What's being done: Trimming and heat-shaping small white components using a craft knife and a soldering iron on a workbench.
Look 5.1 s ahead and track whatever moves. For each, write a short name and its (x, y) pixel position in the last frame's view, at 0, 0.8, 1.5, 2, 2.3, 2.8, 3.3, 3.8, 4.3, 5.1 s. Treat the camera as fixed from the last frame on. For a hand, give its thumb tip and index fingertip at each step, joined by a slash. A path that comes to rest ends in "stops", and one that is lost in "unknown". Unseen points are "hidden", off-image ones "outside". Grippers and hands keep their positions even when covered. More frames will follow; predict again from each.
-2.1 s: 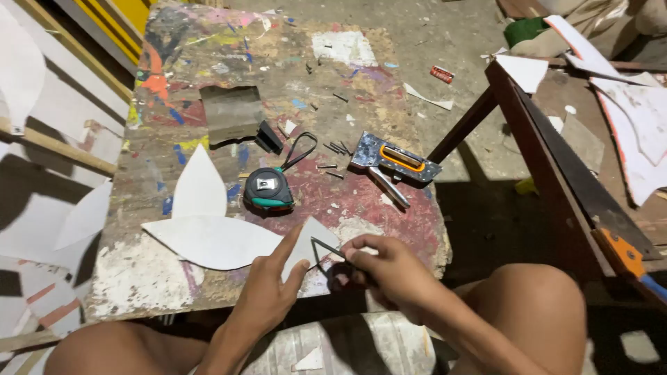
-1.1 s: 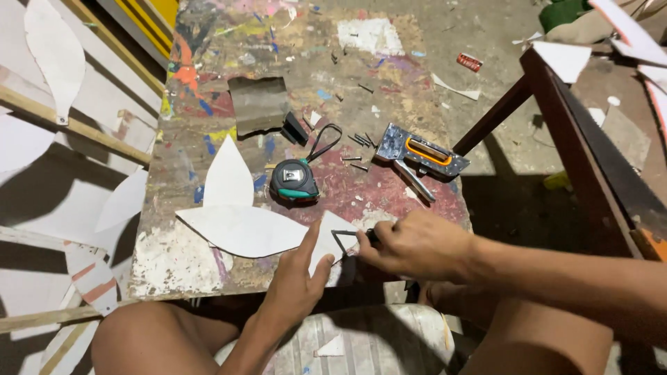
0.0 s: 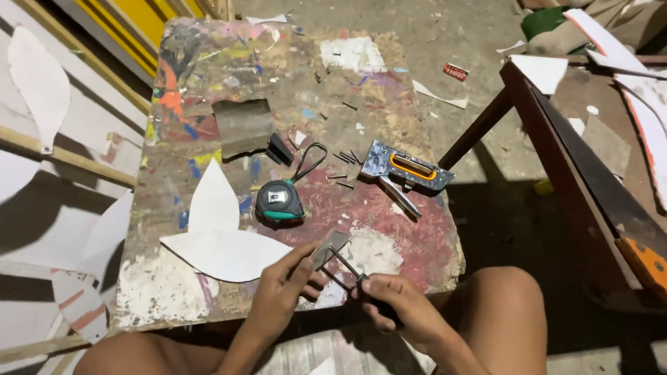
small white angular piece with a hole: (329, 248) (316, 217) stops
black-handled screwdriver: (367, 285) (358, 279) (336, 217) stops
white leaf-shaped cutout: (229, 255) (229, 255) (229, 255) (242, 271) (241, 274) (265, 296) (325, 318) stops
small folded dark sandpaper: (279, 149) (279, 149) (279, 149) (279, 149) (273, 146) (339, 216) (372, 248) (346, 289) hidden hidden
left hand: (311, 262)/(322, 243) (329, 266)/(323, 248) (319, 267)/(322, 256) (279, 267)/(250, 245) (273, 258)/(243, 251) (272, 252)/(282, 257) (333, 338)/(344, 273) (331, 327)/(341, 310) (336, 328)/(343, 315) (332, 327)/(334, 330)
right hand: (363, 283)/(356, 300) (354, 282)/(343, 293) (385, 253)/(373, 229) (350, 237)/(354, 222) (269, 157)/(279, 140) (346, 203)/(336, 197) (376, 255)/(367, 243) (365, 299)/(347, 285) (360, 310)/(341, 294) (350, 293)/(343, 278)

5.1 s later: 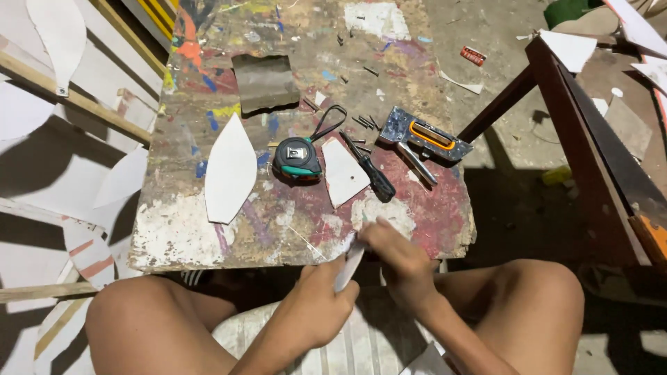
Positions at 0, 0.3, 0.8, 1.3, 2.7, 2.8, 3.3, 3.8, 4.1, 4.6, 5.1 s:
white leaf-shaped cutout: (345, 273) (343, 274) (342, 270) (343, 274) (327, 273) (326, 275) (335, 271) (337, 259) (337, 259) (348, 262) (345, 262)
small folded dark sandpaper: hidden (356, 255) (366, 232) hidden (349, 230) (341, 243) (360, 231) (390, 210) (389, 213) (387, 219) (388, 223)
left hand: (350, 283)/(349, 288) (351, 283)/(355, 271) (348, 278)/(360, 266) (352, 283)/(357, 274) (320, 286)/(331, 260) (320, 287)/(333, 266) (325, 286)/(333, 266) (319, 289)/(325, 266) (319, 287)/(324, 266) (325, 295)/(342, 260) (328, 293)/(336, 260)
right hand: (370, 252)/(363, 237) (363, 274)/(359, 249) (386, 241)/(368, 228) (366, 286)/(362, 252) (380, 246)/(352, 222) (360, 246)/(346, 230) (384, 234)/(370, 219) (400, 209)/(395, 204) (395, 213)/(394, 192) (394, 218)/(387, 209) (397, 228)/(392, 236)

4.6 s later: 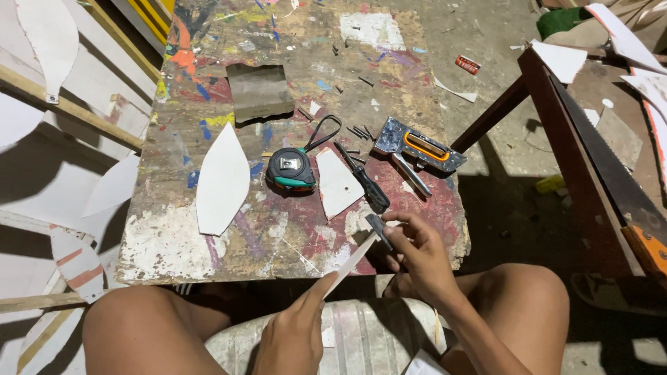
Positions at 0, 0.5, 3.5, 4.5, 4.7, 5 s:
white leaf-shaped cutout: (340, 275) (337, 274) (321, 277) (318, 284) stops
small folded dark sandpaper: (379, 231) (380, 235) (352, 246) (373, 239) (374, 237) (358, 232)
left hand: (317, 308)/(335, 272) (320, 305)/(329, 272) (320, 294)/(288, 304) (310, 304)/(323, 273) (319, 308)/(331, 273) (317, 307)/(330, 269)
right hand: (387, 230)/(381, 220) (390, 240)/(386, 248) (362, 257)/(351, 233) (372, 247)/(366, 221) (377, 247)/(370, 221) (378, 258)/(363, 225)

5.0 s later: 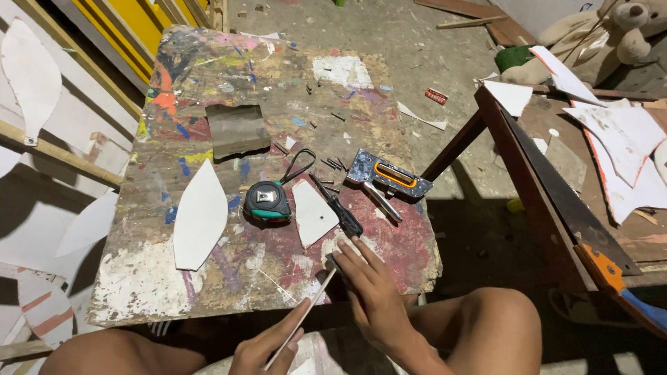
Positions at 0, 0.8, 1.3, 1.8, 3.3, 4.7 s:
white leaf-shaped cutout: (301, 318) (285, 331) (285, 335) (289, 335) (292, 330) (306, 320)
small folded dark sandpaper: (333, 261) (307, 290) (306, 298) (308, 298) (323, 282) (334, 302)
left hand: (296, 339)/(308, 299) (297, 334)/(303, 303) (296, 333)/(304, 304) (298, 336)/(310, 305) (296, 336)/(306, 305) (295, 345)/(312, 314)
right hand: (355, 286)/(337, 254) (317, 325)/(313, 288) (319, 315)/(307, 288) (322, 318)/(312, 290) (340, 306)/(327, 287) (332, 312)/(324, 287)

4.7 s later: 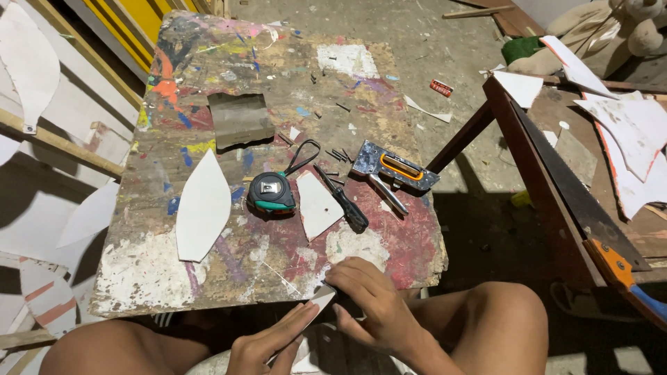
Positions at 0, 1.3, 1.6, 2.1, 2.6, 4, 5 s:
white leaf-shaped cutout: (310, 312) (317, 305) (317, 300) (279, 333) (280, 340) (268, 352) (259, 347)
small folded dark sandpaper: (339, 295) (339, 266) (349, 263) hidden hidden (305, 314) hidden
left hand: (298, 337)/(315, 307) (298, 340)/(321, 308) (298, 338)/(317, 301) (292, 336)/(289, 317) (300, 330)/(297, 316) (290, 337)/(291, 318) (285, 336)/(286, 319)
right hand: (337, 305)/(328, 279) (362, 277)/(341, 267) (365, 269)/(343, 258) (337, 294)/(323, 282) (330, 297)/(315, 286) (324, 320)/(304, 300) (338, 313)/(313, 289)

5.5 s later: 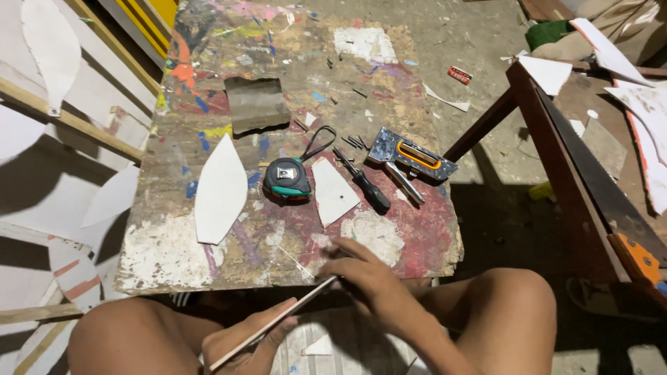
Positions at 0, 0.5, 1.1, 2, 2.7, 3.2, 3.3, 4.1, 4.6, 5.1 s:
white leaf-shaped cutout: (274, 323) (282, 323) (285, 328) (285, 325) (284, 329) (283, 332) (288, 328) (305, 326) (315, 299) (282, 292)
small folded dark sandpaper: hidden (394, 268) (353, 288) hidden hidden hidden hidden (332, 304) (330, 281) (329, 262)
left hand: (296, 321)/(294, 304) (301, 325)/(300, 304) (302, 329)/(304, 308) (303, 330)/(303, 307) (302, 334)/(304, 310) (298, 337)/(302, 313) (300, 336)/(304, 313) (308, 325)/(320, 305) (325, 304)/(326, 291) (298, 294)/(298, 297)
right hand: (338, 282)/(324, 274) (395, 279)/(379, 264) (358, 293)/(338, 272) (357, 281)/(337, 267) (354, 283)/(341, 272) (342, 296)/(332, 278) (353, 278)/(342, 267) (352, 324)/(325, 293) (360, 269)/(343, 254) (339, 270)/(323, 253)

